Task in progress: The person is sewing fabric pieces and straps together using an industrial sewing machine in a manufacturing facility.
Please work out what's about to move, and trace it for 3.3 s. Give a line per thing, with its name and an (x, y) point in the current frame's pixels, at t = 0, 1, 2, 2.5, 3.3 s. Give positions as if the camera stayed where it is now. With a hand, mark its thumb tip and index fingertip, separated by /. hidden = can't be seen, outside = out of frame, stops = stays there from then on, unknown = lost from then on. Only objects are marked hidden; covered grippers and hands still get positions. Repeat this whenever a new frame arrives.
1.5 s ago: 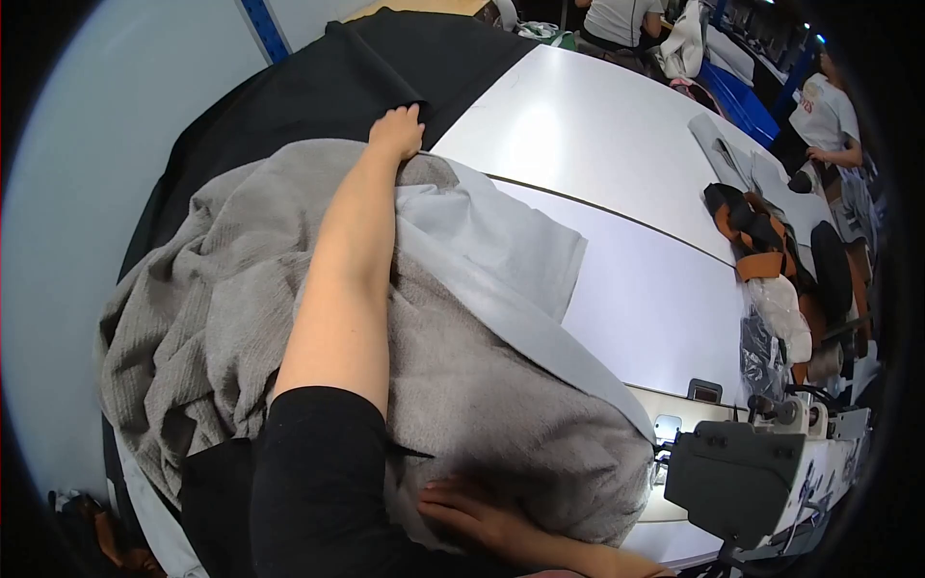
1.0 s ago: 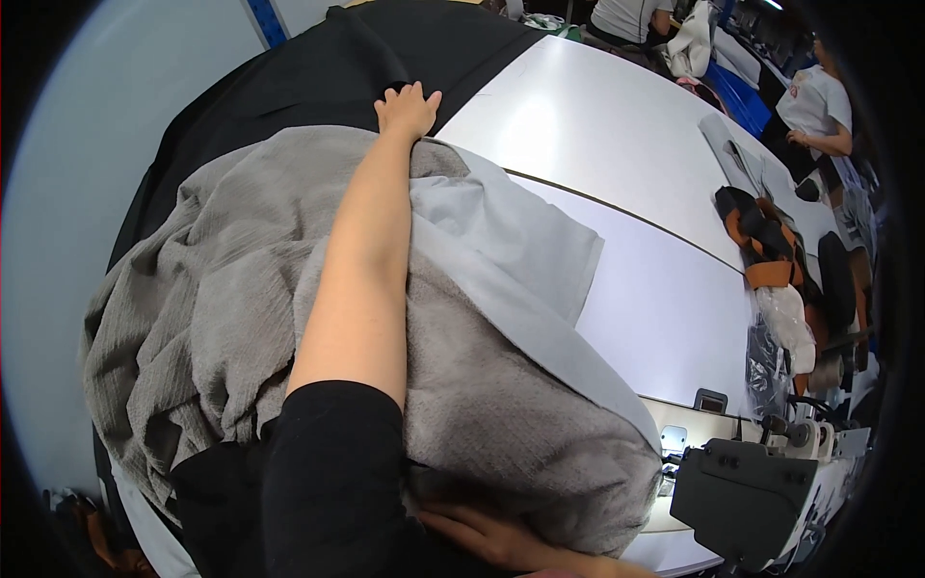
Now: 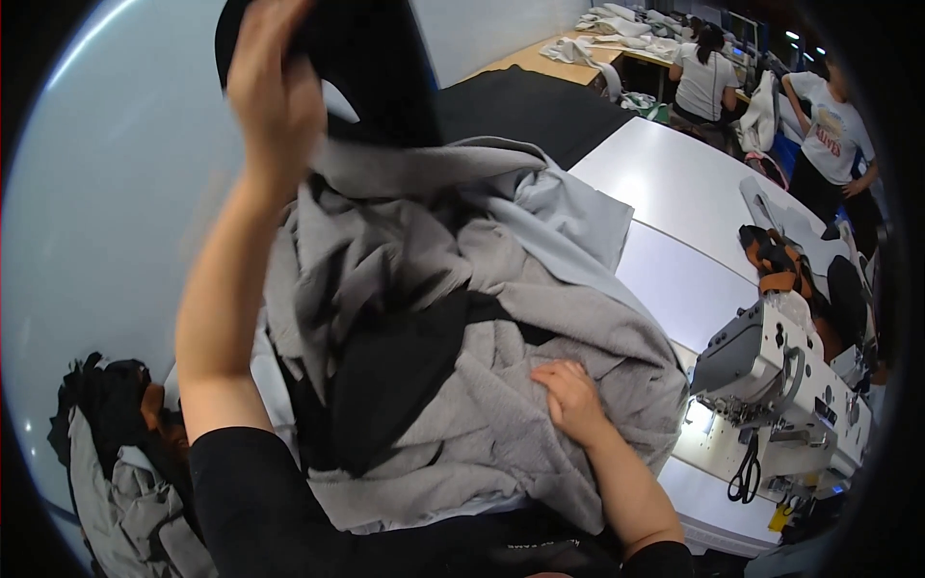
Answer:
black textured fabric panel: (361, 72) (429, 252) (312, 408) (279, 422) (296, 414)
gray plush fabric cover with pale lining: (455, 325) (374, 480) stops
left hand: (290, 58)/outside (394, 418)/(384, 387) (210, 372)/(220, 359) (187, 456)/(185, 435) (223, 485)/(222, 474)
right hand: (552, 391)/(538, 379) (319, 308)/(307, 277) (411, 536)/(380, 529) (398, 560)/(377, 526) (429, 396)/(408, 356)

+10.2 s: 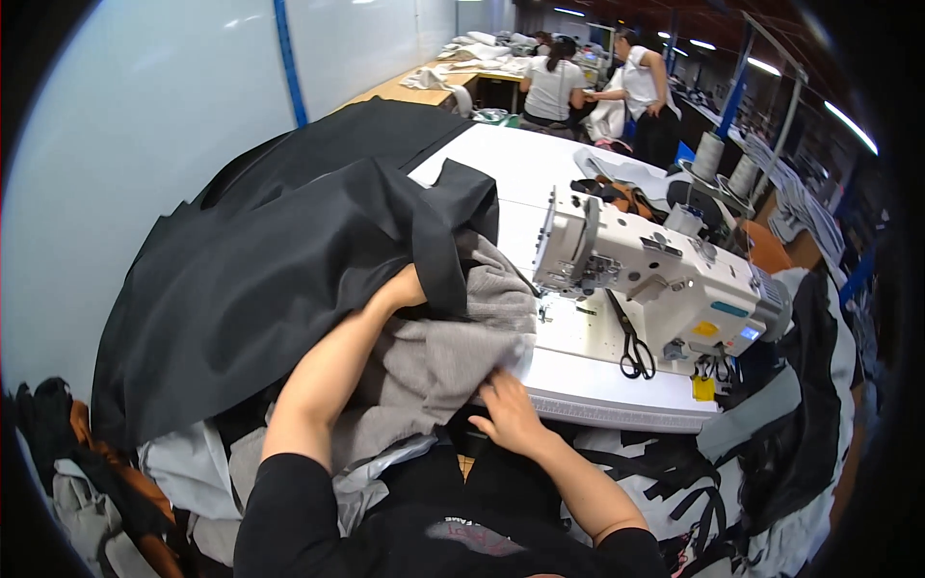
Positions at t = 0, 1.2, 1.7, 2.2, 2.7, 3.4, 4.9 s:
black textured fabric panel: (275, 275) (353, 264) (360, 260) (369, 274) (404, 276) (383, 278) (418, 269)
gray plush fabric cover with pale lining: (419, 368) (447, 391) (458, 389) (457, 415) (428, 432) (427, 429) (427, 416)
left hand: (441, 288)/(448, 263) (481, 314)/(490, 309) (503, 309)/(505, 298) (483, 338)/(488, 327) (513, 326)/(553, 314) (496, 356)/(510, 342) (493, 354)/(511, 351)
right hand: (473, 420)/(481, 384) (505, 427)/(493, 415) (536, 433)/(516, 423) (551, 444)/(532, 437) (465, 382)/(476, 348) (494, 397)/(502, 379) (498, 404)/(509, 377)

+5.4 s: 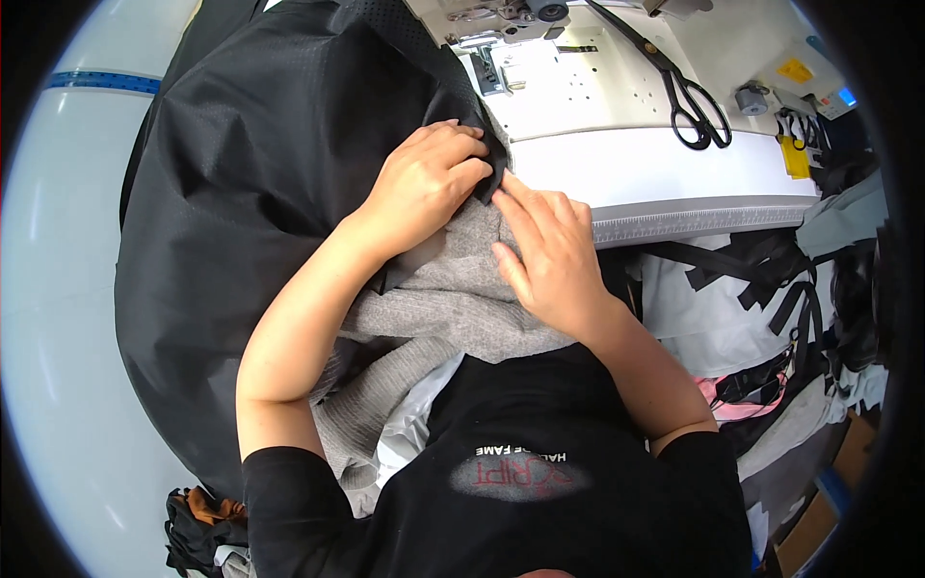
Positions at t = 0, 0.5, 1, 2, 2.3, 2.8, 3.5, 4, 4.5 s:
black textured fabric panel: (253, 181) (254, 193) (249, 195) (241, 214) (238, 215) (239, 204) (234, 182) (227, 204) (231, 218)
gray plush fabric cover with pale lining: (441, 303) (460, 293) (464, 285) (464, 292) (464, 292) (461, 290) (463, 298) (458, 302) (467, 294)
left hand: (472, 180)/(480, 165) (473, 186)/(482, 171) (467, 172)/(485, 154) (478, 141)/(480, 118) (477, 123)/(485, 102) (450, 149)/(479, 116) (448, 144)/(443, 134) (483, 107)/(466, 96) (493, 105)/(472, 87)
right hand: (500, 249)/(499, 196) (506, 142)/(503, 123) (499, 127)/(494, 105) (522, 199)/(508, 168) (521, 197)/(507, 170) (517, 209)/(508, 177) (515, 210)/(506, 184) stops

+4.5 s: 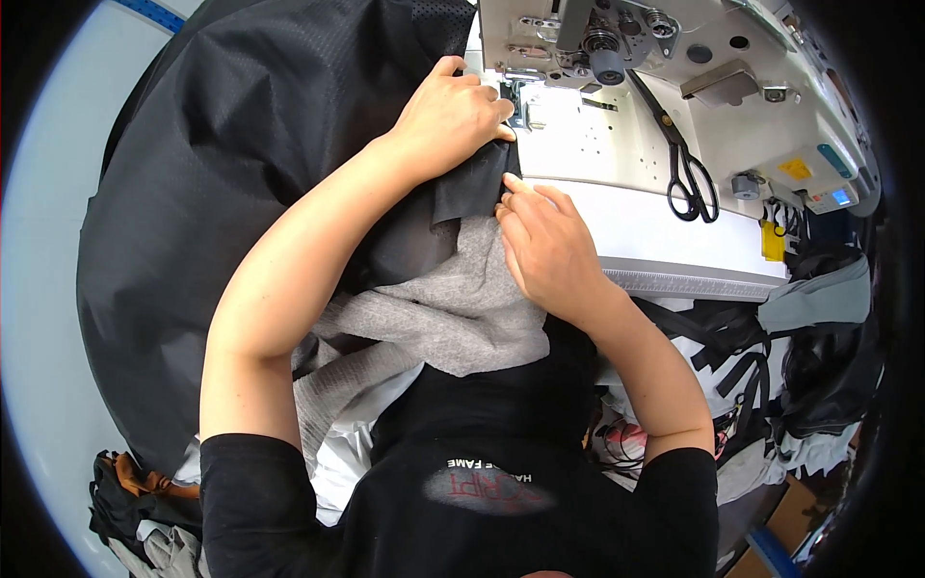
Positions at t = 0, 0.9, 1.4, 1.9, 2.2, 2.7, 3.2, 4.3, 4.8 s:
black textured fabric panel: (224, 181) (222, 180) (219, 187) (232, 181) (232, 175) (241, 149) (245, 137) (254, 153) (256, 150)
gray plush fabric cover with pale lining: (441, 311) (447, 303) (446, 310) (446, 296) (446, 287) (449, 270) (449, 264) (453, 278) (460, 272)
left hand: (507, 136)/(492, 113) (497, 119)/(482, 94) (493, 107)/(486, 88) (491, 161)/(485, 137) (479, 136)/(492, 108) (490, 125)/(503, 80) (496, 120)/(498, 74) (477, 158)/(503, 136) (474, 131)/(498, 122)
right hand: (507, 240)/(506, 216) (512, 219)/(512, 202) (512, 219)/(510, 192) (515, 220)/(511, 191) (513, 211)/(514, 184) (518, 196)/(520, 170) (520, 192)/(513, 162) (523, 193)/(516, 151) (529, 185)/(522, 150)

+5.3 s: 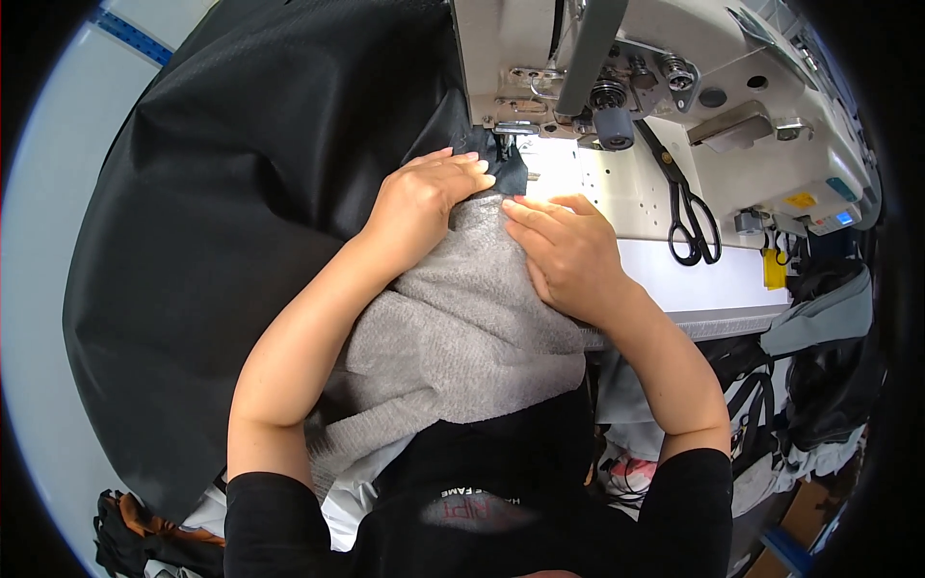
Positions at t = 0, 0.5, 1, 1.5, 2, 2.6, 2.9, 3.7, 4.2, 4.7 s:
black textured fabric panel: (238, 202) (247, 202) (251, 196) (229, 204) (238, 231) (245, 223) (238, 233) (266, 254) (250, 259) (250, 289)
gray plush fabric cover with pale lining: (455, 325) (457, 318) (454, 313) (444, 316) (428, 367) (431, 360) (435, 362) (426, 407) (422, 374) (403, 434)
right hand: (527, 246)/(514, 225) (531, 236)/(525, 216) (529, 245)/(514, 202) (519, 246)/(494, 204) (462, 243)/(457, 208) (528, 303)/(515, 263) (515, 324)/(497, 272) (499, 339)/(499, 316) (494, 292)/(493, 251) (431, 348)/(414, 306)

